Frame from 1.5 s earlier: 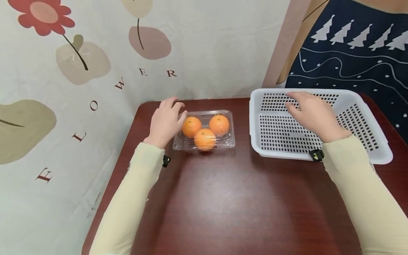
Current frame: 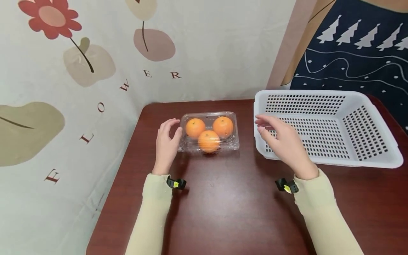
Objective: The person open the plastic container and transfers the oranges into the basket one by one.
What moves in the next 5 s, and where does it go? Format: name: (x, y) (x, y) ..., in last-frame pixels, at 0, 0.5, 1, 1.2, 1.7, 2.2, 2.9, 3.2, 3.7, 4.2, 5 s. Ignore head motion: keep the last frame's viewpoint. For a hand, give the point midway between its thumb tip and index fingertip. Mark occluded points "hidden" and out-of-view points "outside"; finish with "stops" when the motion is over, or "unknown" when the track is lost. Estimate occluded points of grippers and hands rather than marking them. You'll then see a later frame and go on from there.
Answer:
left hand: (174, 125) (174, 128) (174, 129) (175, 129) (176, 129) (174, 131) (171, 135) (172, 135) (173, 136) (176, 137) (181, 142)
right hand: (252, 123) (239, 131) (230, 138) (227, 140) (226, 141) (231, 137) (230, 138) (230, 138) (233, 137) (229, 139) (228, 139)

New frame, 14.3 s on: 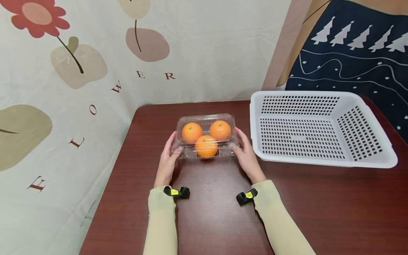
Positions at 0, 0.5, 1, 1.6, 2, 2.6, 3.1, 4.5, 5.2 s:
clear plastic clamshell container: (207, 137) (207, 139) (206, 141) (206, 142) (206, 143) stops
right hand: (228, 136) (228, 136) (228, 139) (228, 137) (228, 137) (226, 137) (227, 138) (225, 145) (224, 143)

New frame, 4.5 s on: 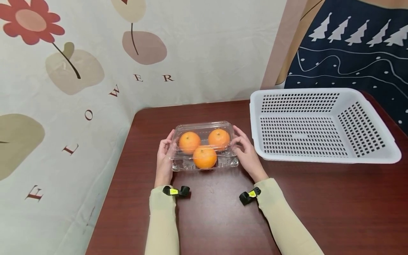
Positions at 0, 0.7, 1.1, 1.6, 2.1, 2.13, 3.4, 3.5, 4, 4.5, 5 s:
right hand: (226, 146) (225, 144) (223, 143) (223, 142) (223, 141) (223, 141) stops

